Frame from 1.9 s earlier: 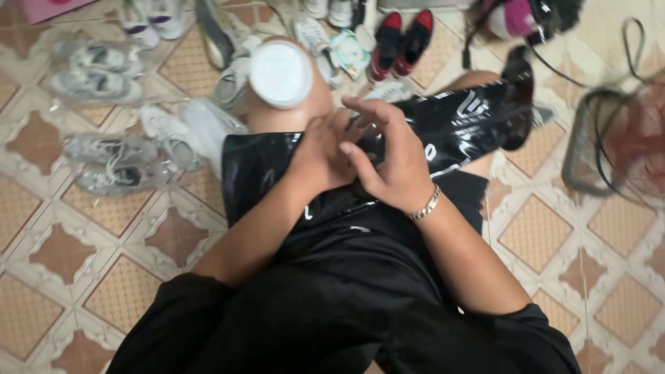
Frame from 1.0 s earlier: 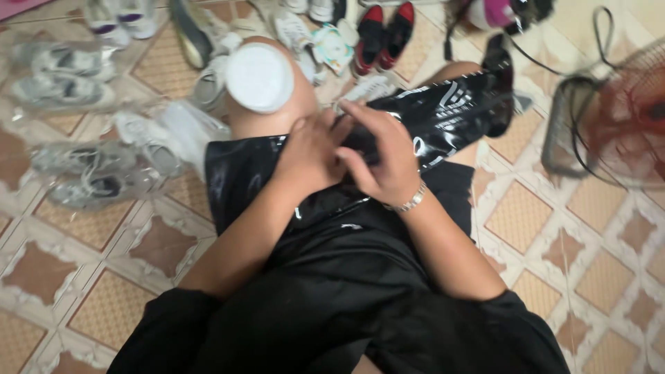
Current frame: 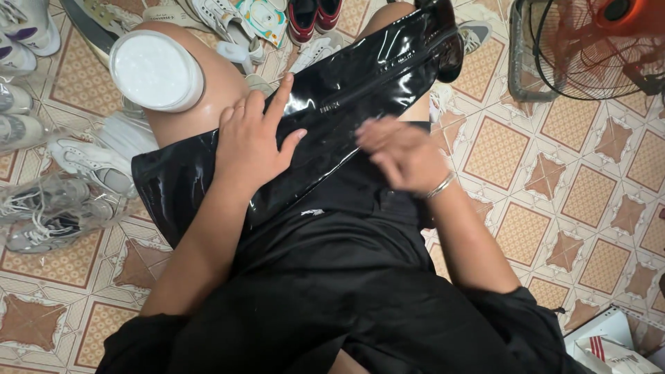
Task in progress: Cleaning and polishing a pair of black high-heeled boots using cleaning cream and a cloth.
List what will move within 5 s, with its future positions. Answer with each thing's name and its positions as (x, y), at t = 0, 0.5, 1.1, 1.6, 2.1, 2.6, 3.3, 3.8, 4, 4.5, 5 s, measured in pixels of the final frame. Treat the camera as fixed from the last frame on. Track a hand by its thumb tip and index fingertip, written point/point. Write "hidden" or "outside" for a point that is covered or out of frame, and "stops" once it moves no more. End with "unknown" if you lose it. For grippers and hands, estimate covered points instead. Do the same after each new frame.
left hand: (302, 134)/(288, 74) (303, 133)/(289, 72) (300, 131)/(287, 70) (301, 132)/(285, 70) (299, 133)/(285, 72) (300, 129)/(287, 69) (304, 132)/(291, 72) (300, 130)/(288, 70) (302, 131)/(288, 71) (287, 124)/(280, 73) (270, 111)/(274, 83)
right hand: (376, 151)/(369, 134) (384, 131)/(379, 108) (365, 153)/(360, 135) (350, 145)/(345, 117) (329, 181)/(320, 150) (371, 152)/(368, 141) (402, 64)/(434, 45) (346, 152)/(388, 111) (368, 120)/(410, 84) (313, 181)/(335, 133) (302, 192)/(283, 155)

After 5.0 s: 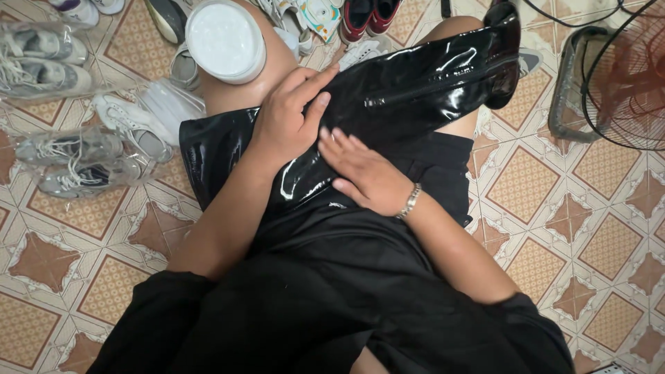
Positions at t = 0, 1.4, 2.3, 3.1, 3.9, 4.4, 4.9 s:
black patent high-heeled boot: (364, 112) (348, 120) (357, 111) (361, 114) (358, 116) (360, 113) (363, 118)
left hand: (326, 94)/(336, 68) (290, 136)/(285, 118) (284, 138)/(275, 108) (285, 137)/(271, 106) (286, 139)/(272, 105) stops
right hand: (336, 181)/(325, 141) (231, 99)/(199, 4) (317, 132)/(333, 84) (294, 144)/(303, 88) (305, 164)/(306, 124) (321, 143)/(334, 107) (317, 138)/(337, 96)

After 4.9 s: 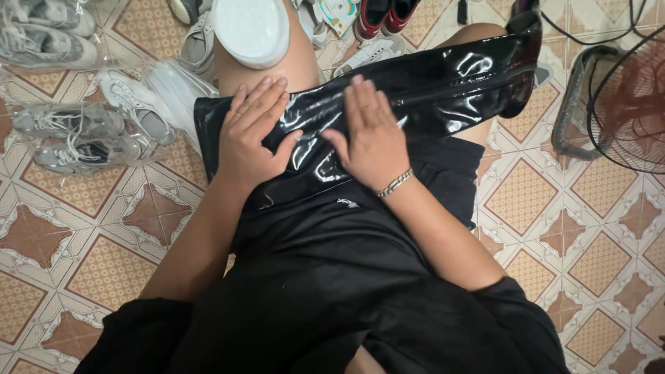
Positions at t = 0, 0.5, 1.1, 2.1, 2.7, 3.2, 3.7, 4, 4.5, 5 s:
left hand: (297, 132)/(287, 95) (295, 131)/(287, 98) (294, 132)/(285, 94) (295, 128)/(288, 92) (294, 125)/(285, 88) (293, 127)/(284, 91) (293, 129)/(285, 92) (294, 127)/(285, 91) (293, 130)/(285, 94) (268, 124)/(279, 92)
right hand: (325, 133)/(349, 92) (324, 136)/(350, 89) (326, 161)/(336, 122) (337, 169)/(337, 133) (346, 172)/(342, 137) (342, 189)/(330, 161) (358, 191)/(345, 161) (355, 193)/(343, 161) (342, 187)/(328, 155) (302, 168)/(287, 123)

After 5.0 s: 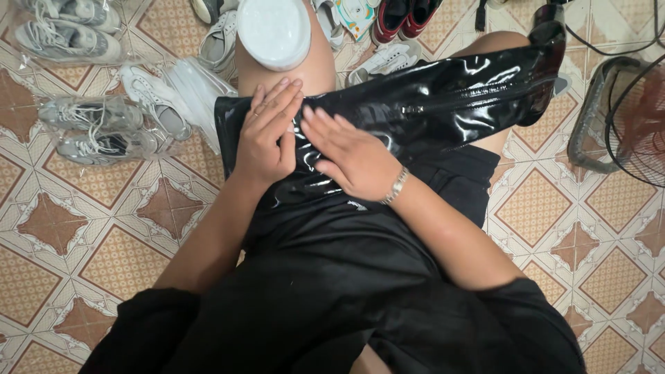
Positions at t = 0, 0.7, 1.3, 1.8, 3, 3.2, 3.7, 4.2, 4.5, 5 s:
black patent high-heeled boot: (405, 121) (387, 116) (387, 120) (388, 117) (392, 125) (389, 121) (379, 114) (371, 115) (373, 108) (375, 107)
left hand: (287, 122)/(301, 92) (292, 122)/(299, 92) (292, 120)/(302, 91) (291, 118)/(302, 90) (264, 110)/(257, 93) (244, 101)/(221, 86) (232, 91)/(227, 88) (228, 88)/(225, 87) stops
right hand: (318, 168)/(306, 123) (345, 172)/(333, 131) (361, 161)/(363, 120) (366, 167)/(368, 126) (296, 89)/(307, 9) (277, 83)/(267, 2) (303, 154)/(288, 130) (300, 148)/(284, 108) (309, 152)/(289, 123) (308, 158)/(285, 134)

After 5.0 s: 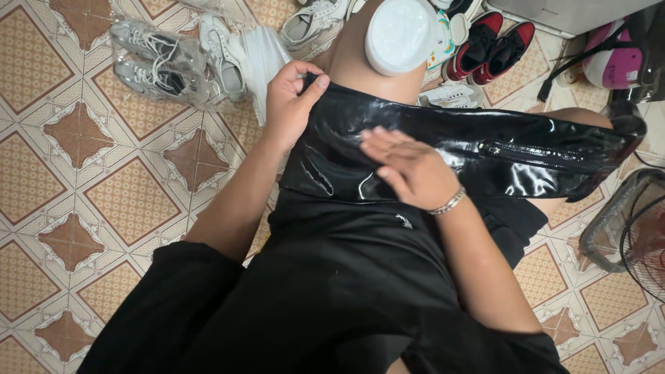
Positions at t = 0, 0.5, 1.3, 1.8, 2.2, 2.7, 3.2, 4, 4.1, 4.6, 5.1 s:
left hand: (325, 78)/(321, 73) (319, 80)/(325, 78) (316, 79)/(331, 76) (316, 85)/(331, 79) (315, 88)/(328, 80) (316, 83)/(329, 78) (320, 83)/(331, 77) (325, 75)/(334, 71) (327, 73)/(334, 68) (328, 77)/(334, 71) (333, 79)/(341, 72)
right hand: (377, 172)/(366, 143) (340, 178)/(331, 144) (324, 139)/(337, 95) (342, 151)/(343, 109) (338, 192)/(322, 163) (317, 163)/(315, 129) (332, 149)/(332, 114) (318, 205)/(316, 184) (336, 208)/(333, 196) (310, 206)/(313, 175) (310, 199)/(311, 166)

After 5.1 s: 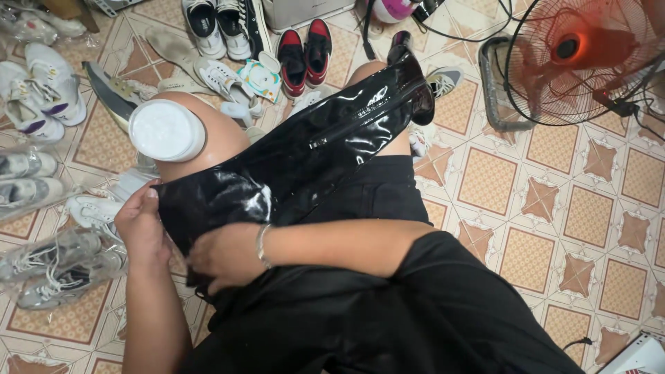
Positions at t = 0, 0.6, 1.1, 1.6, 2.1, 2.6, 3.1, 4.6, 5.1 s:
black patent high-heeled boot: (303, 162) (292, 160) (281, 160) (274, 162) (275, 160) (277, 159) stops
left hand: (156, 192)/(159, 182) (139, 192)/(141, 183) (130, 198)/(135, 188) (124, 203)/(131, 192) (127, 201)/(132, 191) (125, 200)/(131, 188) stops
right hand: (211, 295)/(194, 269) (196, 269)/(167, 245) (214, 220)/(183, 200) (217, 209)/(185, 189) (226, 189)/(202, 170) (224, 214)/(196, 193) (204, 222)/(173, 199) (250, 250)/(219, 236) (251, 258)/(226, 252)

